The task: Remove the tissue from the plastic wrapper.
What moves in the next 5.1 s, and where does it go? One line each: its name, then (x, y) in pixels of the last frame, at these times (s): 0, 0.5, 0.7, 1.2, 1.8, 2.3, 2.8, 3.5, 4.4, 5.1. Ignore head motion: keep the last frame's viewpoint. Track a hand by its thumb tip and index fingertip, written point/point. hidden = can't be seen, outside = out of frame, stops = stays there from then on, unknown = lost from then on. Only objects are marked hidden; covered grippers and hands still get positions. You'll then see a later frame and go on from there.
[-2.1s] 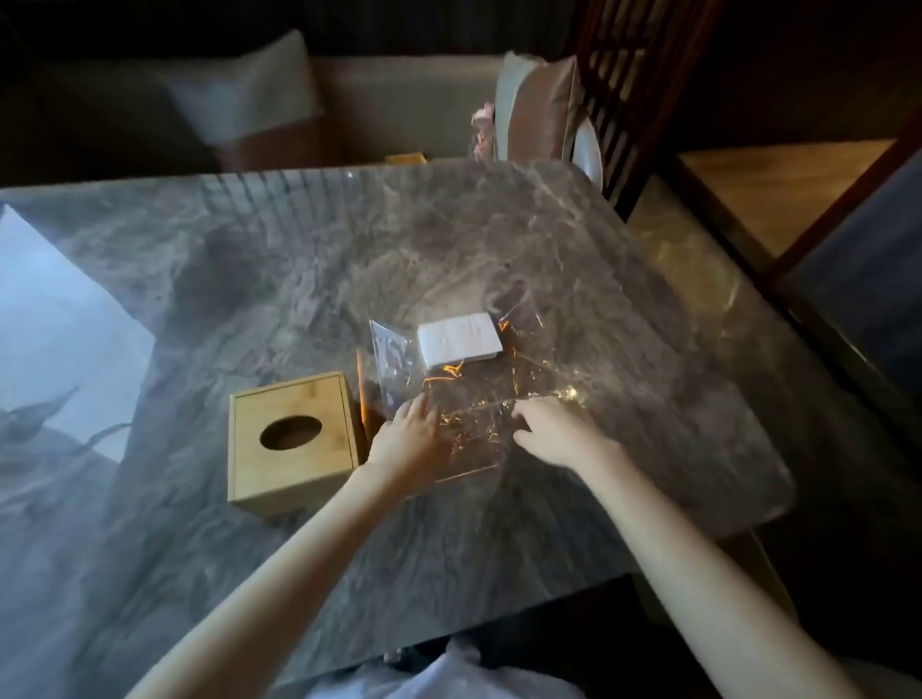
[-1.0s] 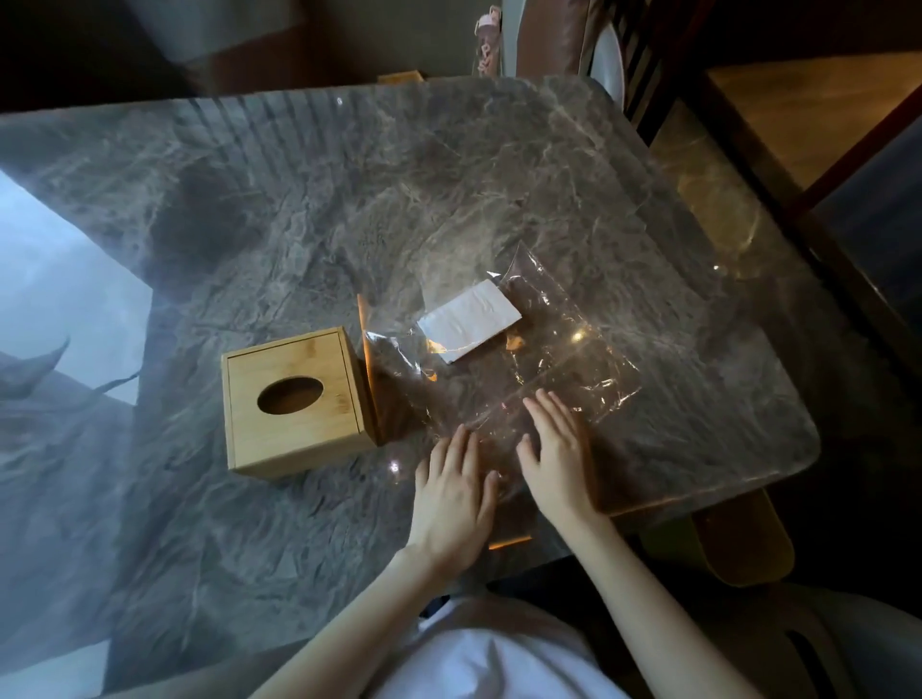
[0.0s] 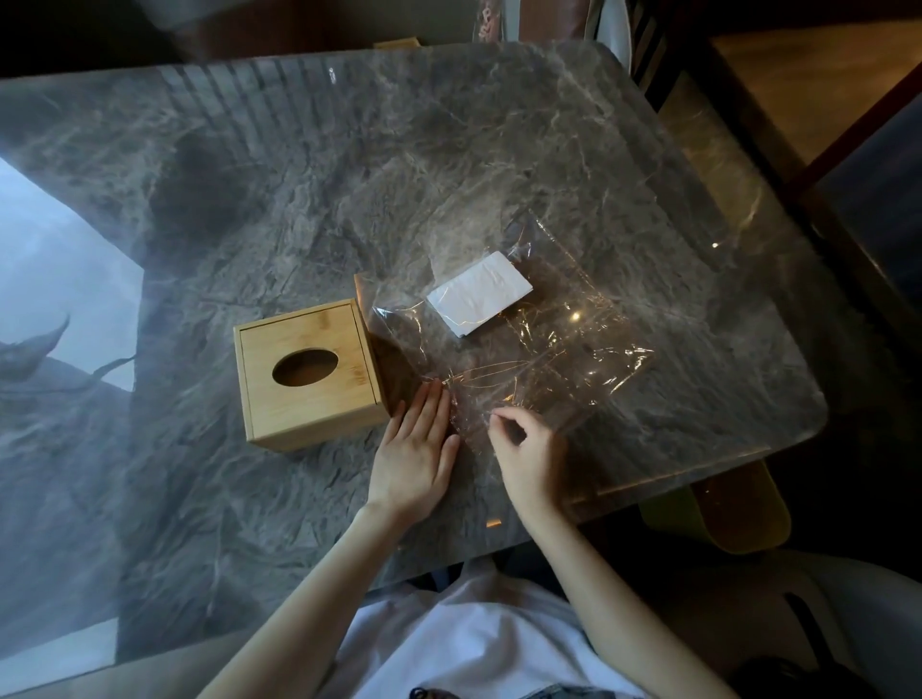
clear plastic wrapper: (501, 343) (508, 355) (512, 351) (514, 347) (512, 341) (519, 340) (525, 340) (534, 368) (540, 353) (506, 333)
left hand: (459, 432)/(444, 385) (469, 426)/(445, 383) (535, 441)/(524, 383) (557, 458)/(554, 401) (564, 414)/(551, 398) (562, 368)/(562, 336) (564, 366)/(565, 330) (569, 367)/(568, 330) (532, 370)/(473, 344) (482, 315)/(440, 287)
right hand: (493, 420)/(490, 413) (563, 469)/(563, 468) (561, 474)/(564, 476) (593, 379)/(598, 369) (576, 354)/(577, 354) (594, 353)/(591, 356) (633, 368)/(632, 369) (678, 458)/(684, 461) (577, 337)/(570, 295) (534, 314)/(542, 276)

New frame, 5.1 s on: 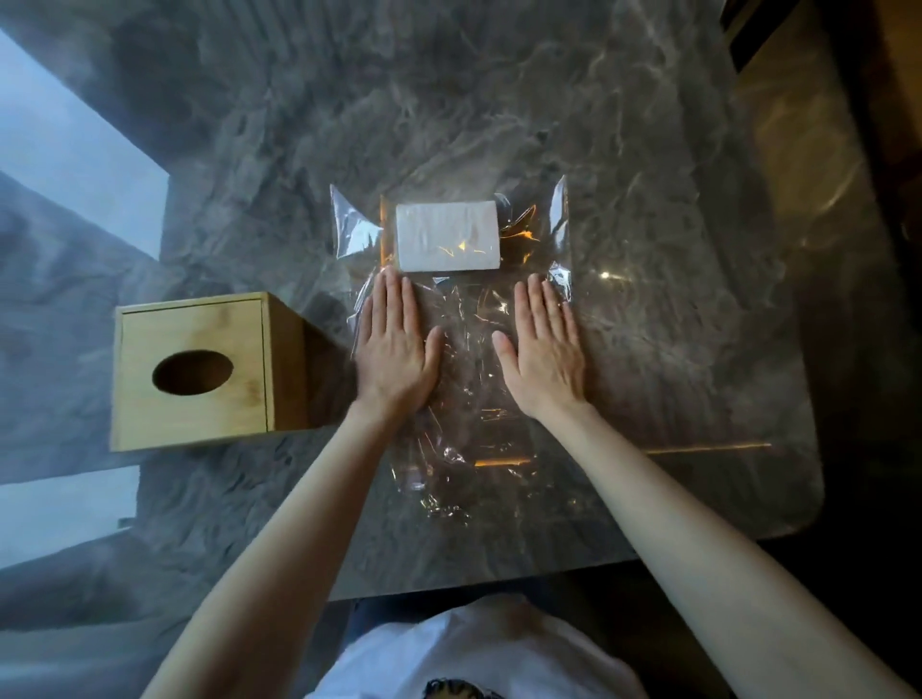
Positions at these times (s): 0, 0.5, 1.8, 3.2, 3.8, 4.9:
clear plastic wrapper: (464, 346) (462, 338) (476, 322) (473, 325) (467, 315) (476, 309)
white tissue stack: (448, 236) (448, 236) (465, 271) (461, 300) (462, 308) (455, 306)
left hand: (436, 322)/(397, 276) (382, 259)/(380, 250) (333, 218)/(342, 216) (363, 298)/(372, 299) (342, 295)/(350, 287) (364, 298)/(374, 303)
right hand: (500, 331)/(524, 281) (541, 279)/(535, 269) (616, 232)/(606, 227) (578, 293)/(568, 288) (592, 286)/(580, 279) (549, 305)/(541, 302)

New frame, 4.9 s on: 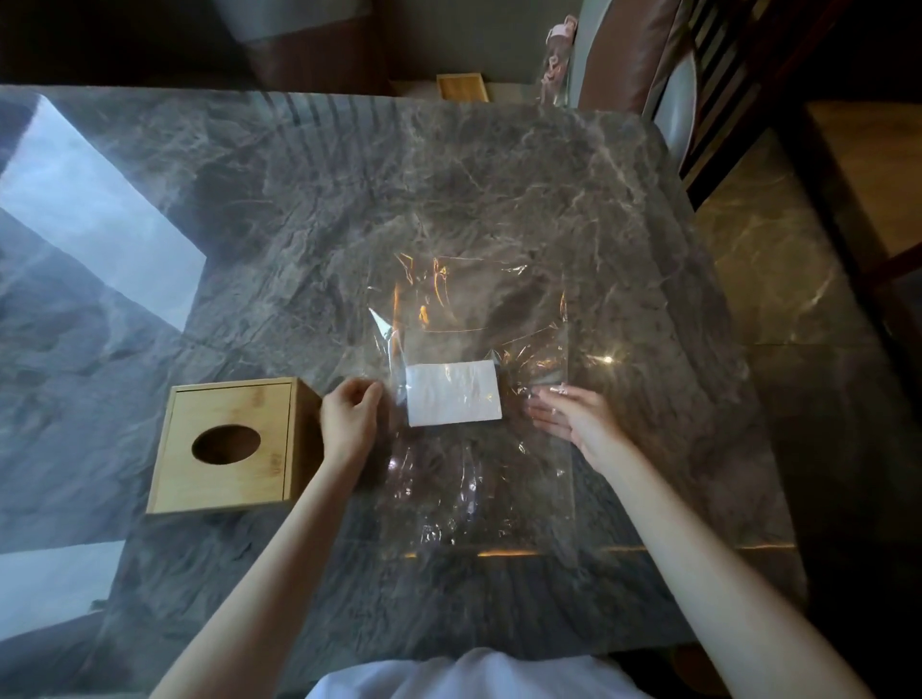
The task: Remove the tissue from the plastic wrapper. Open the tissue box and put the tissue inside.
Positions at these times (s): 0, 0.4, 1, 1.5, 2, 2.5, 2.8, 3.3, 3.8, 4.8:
clear plastic wrapper: (473, 396) (475, 385) (469, 401) (458, 384) stops
white tissue stack: (454, 393) (468, 399) (467, 447) (464, 428) stops
wooden tissue box with hinged lid: (233, 445) (233, 445) (233, 445) (233, 445) (233, 445) (233, 445) (229, 454) (229, 450) (217, 447) (221, 425)
left hand: (376, 383)/(385, 388) (370, 392)/(384, 392) (364, 382)/(377, 384) (367, 375)/(371, 376) (359, 335)/(352, 328) (211, 395)/(217, 380) (201, 506)/(191, 407) (174, 522)/(194, 405) (152, 396)/(121, 421) (244, 398)/(225, 423)
right hand: (537, 394)/(531, 391) (573, 392)/(565, 383) (564, 371)/(554, 368) (545, 373)/(545, 368) (538, 349)/(552, 327) (320, 395)/(339, 365) (250, 514)/(274, 394) (239, 513)/(276, 399) (220, 378)/(251, 387) (355, 389)/(357, 395)

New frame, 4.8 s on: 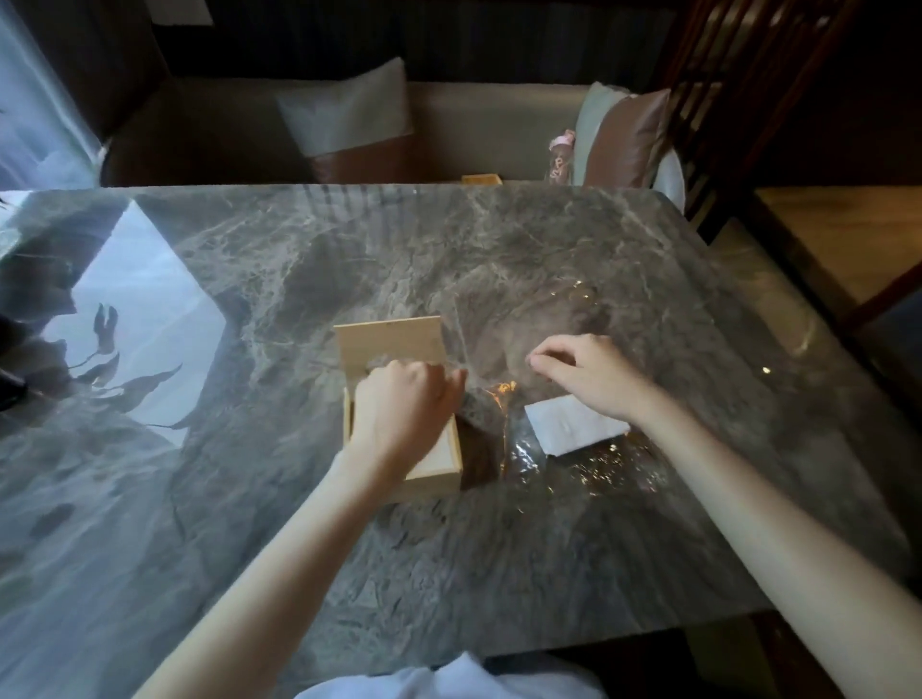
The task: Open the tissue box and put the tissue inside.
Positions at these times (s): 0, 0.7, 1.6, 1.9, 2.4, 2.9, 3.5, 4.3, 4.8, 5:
white tissue stack: (576, 422) (576, 422) (575, 429) (608, 483) (575, 510) (548, 544) (542, 539) (399, 425) (398, 438) (399, 438)
left hand: (462, 360)/(430, 391) (549, 487)/(508, 426) (548, 483)/(508, 428) (543, 476)/(508, 430) (558, 546)/(554, 466) (535, 572)/(537, 514) (528, 564)/(518, 516) (371, 409)/(361, 446) (373, 419)/(363, 446) (367, 418)/(363, 439)
right hand: (533, 357)/(526, 368) (618, 453)/(643, 432) (583, 422)/(595, 418) (619, 477)/(620, 468) (584, 539)/(590, 491) (559, 571)/(561, 524) (557, 569)/(563, 525) (424, 406)/(436, 428) (417, 418)/(439, 414) (421, 420)/(440, 411)

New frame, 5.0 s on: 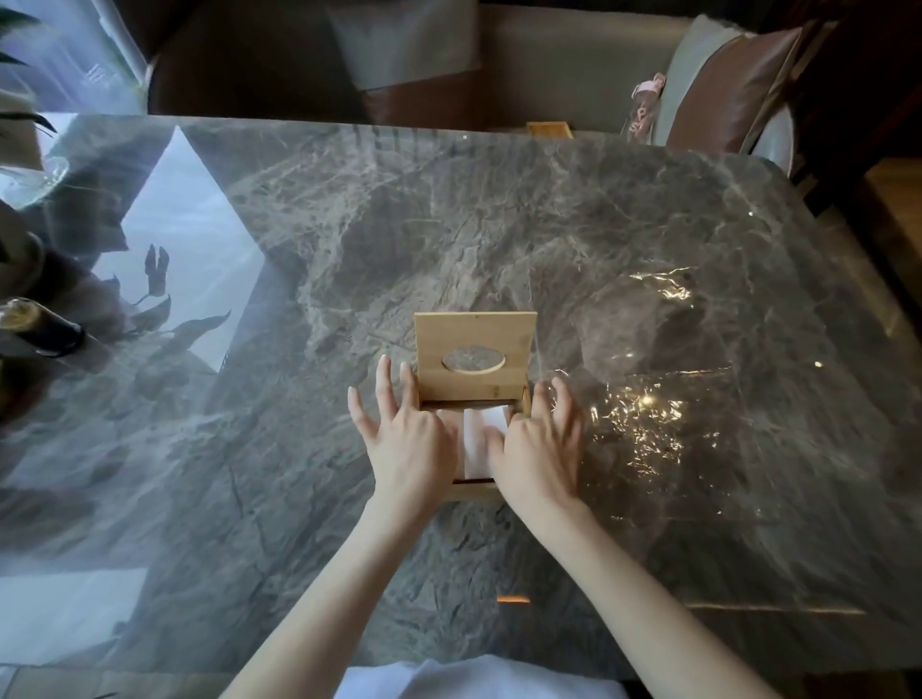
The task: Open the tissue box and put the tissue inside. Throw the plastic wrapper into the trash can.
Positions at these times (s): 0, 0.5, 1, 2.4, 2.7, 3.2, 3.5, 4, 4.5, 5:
clear plastic wrapper: (645, 386) (645, 386) (645, 386) (645, 386) (645, 386) (645, 386) (645, 386) (645, 386) (645, 386) (625, 379)
wooden tissue box with hinged lid: (474, 406) (474, 406) (474, 406) (475, 422) (475, 449) (474, 444) (473, 444) (472, 442) stops
left hand: (437, 414)/(430, 433) (418, 469)/(423, 440) (419, 437)/(430, 423) (427, 314)/(437, 354) (425, 374)/(438, 408) (426, 467)/(438, 491) (428, 475)/(435, 502) (420, 475)/(428, 506) (595, 350)/(571, 353) (607, 395)/(594, 347)
right hand: (495, 422)/(513, 410) (506, 441)/(511, 427) (505, 448)/(508, 415) (522, 317)/(512, 352) (532, 378)/(519, 409) (526, 475)/(517, 499) (522, 482)/(513, 509) (525, 485)/(524, 520) (662, 365)/(655, 370) (709, 390)/(690, 345)

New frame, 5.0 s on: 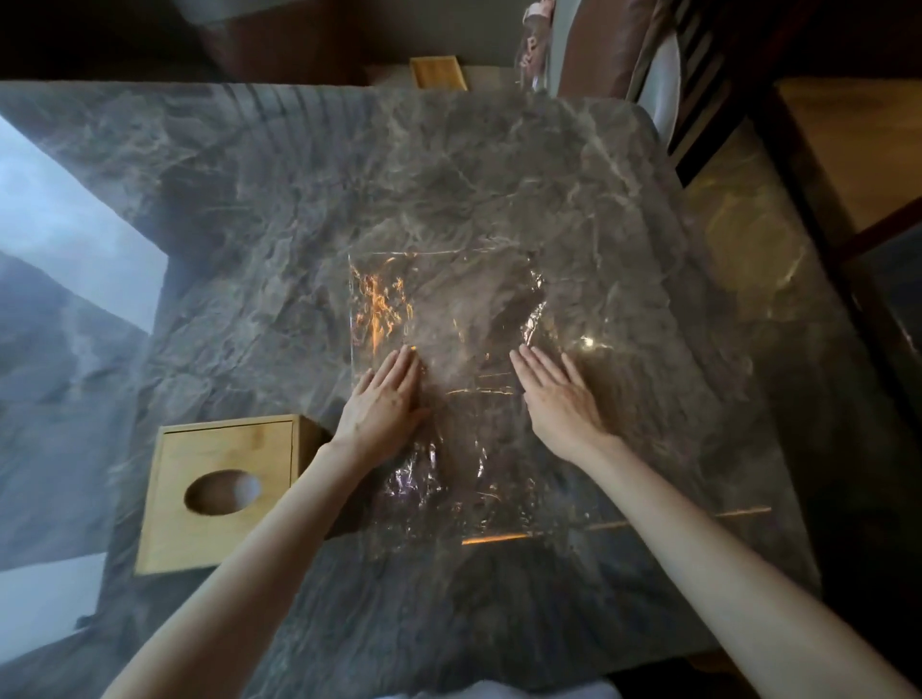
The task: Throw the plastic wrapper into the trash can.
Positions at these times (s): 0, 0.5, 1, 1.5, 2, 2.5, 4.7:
clear plastic wrapper: (454, 382) (456, 402) (483, 349) (494, 412) (482, 423) (553, 475) (676, 577)
left hand: (428, 404)/(417, 350) (438, 401)/(433, 402) (292, 256)/(433, 352) (410, 372)/(378, 325) (427, 392)/(430, 381) (482, 431)/(499, 460) (707, 555)/(693, 559)
right hand: (537, 387)/(516, 340) (499, 407)/(484, 360) (553, 344)/(548, 335) (572, 362)/(581, 317) (583, 404)/(591, 404) (659, 484)/(636, 478) (690, 608)/(674, 607)

